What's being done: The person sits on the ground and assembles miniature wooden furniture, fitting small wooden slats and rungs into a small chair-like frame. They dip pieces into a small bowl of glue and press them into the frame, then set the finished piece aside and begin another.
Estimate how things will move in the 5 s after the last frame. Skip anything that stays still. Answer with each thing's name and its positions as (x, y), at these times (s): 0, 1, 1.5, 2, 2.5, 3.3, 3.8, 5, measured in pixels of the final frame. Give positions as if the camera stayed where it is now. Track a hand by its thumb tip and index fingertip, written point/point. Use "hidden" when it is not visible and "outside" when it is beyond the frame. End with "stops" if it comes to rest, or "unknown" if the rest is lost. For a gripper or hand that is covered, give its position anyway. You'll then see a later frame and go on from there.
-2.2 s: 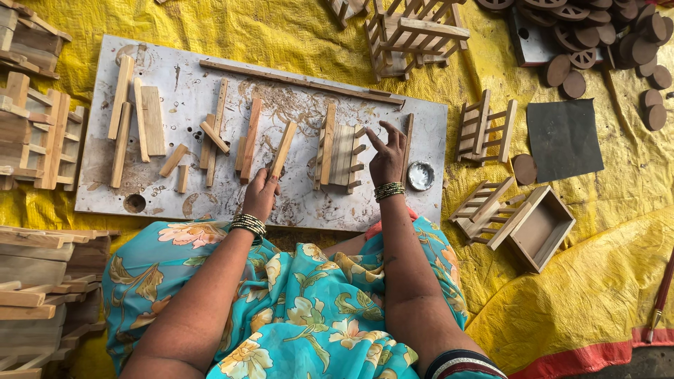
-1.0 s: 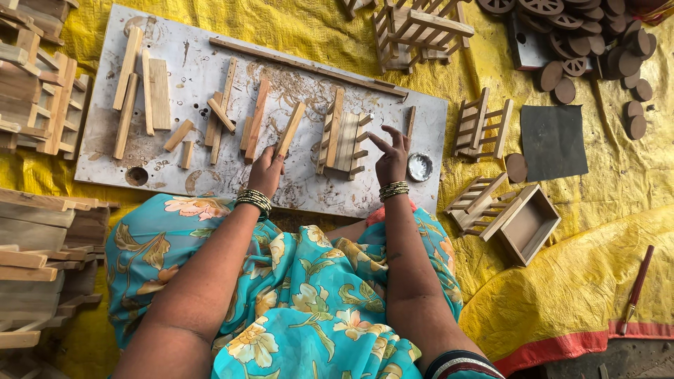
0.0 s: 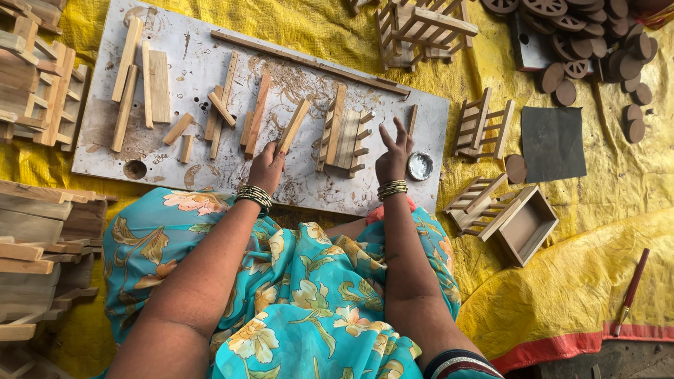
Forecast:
light wooden rail stick: (294, 127) (292, 128) (292, 127) (288, 126) (280, 124) (286, 123) (288, 125) (292, 125)
right hand: (392, 152)/(376, 122) (386, 157)/(370, 126) (389, 155)/(368, 135) (441, 168)/(432, 149) (422, 178)/(416, 157) (436, 179)/(425, 161) (437, 180)/(428, 161) (383, 166)/(365, 149)

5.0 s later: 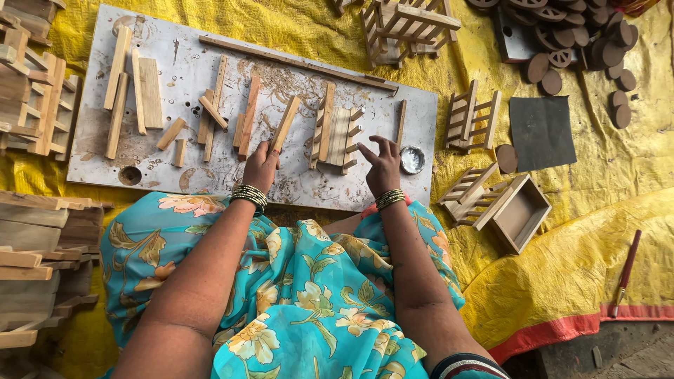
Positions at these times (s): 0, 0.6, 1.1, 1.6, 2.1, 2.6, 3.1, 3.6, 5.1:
light wooden rail stick: (284, 125) (285, 126) (287, 125) (285, 123) (287, 121) (286, 121) (287, 120) (288, 120) (213, 122)
left hand: (278, 146)/(279, 149) (278, 146)/(280, 151) (281, 145)/(282, 148) (279, 142)/(281, 146) (281, 142)/(280, 146) (281, 142)/(281, 147) (281, 142)/(280, 147) (280, 142)/(281, 147) (213, 138)/(214, 133)
right hand: (377, 163)/(358, 146) (377, 167)/(355, 148) (384, 166)/(360, 139) (383, 173)/(361, 157) (380, 171)/(357, 153) (375, 183)/(353, 150) (377, 185)/(358, 154) (379, 181)/(362, 159) (385, 133)/(392, 113)

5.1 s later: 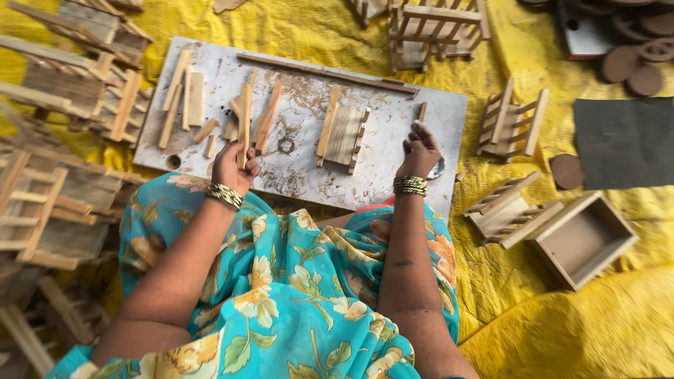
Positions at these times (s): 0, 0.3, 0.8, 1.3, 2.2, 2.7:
light wooden rail stick: (245, 124) (292, 120) (339, 117) (341, 126) stops
left hand: (244, 138)/(247, 135) (293, 144)/(292, 141) (340, 145)/(329, 134) (338, 155)/(329, 143) stops
right hand: (412, 139)/(420, 118) (409, 131)/(421, 110) (406, 126)/(417, 107) (403, 129)/(413, 111) stops

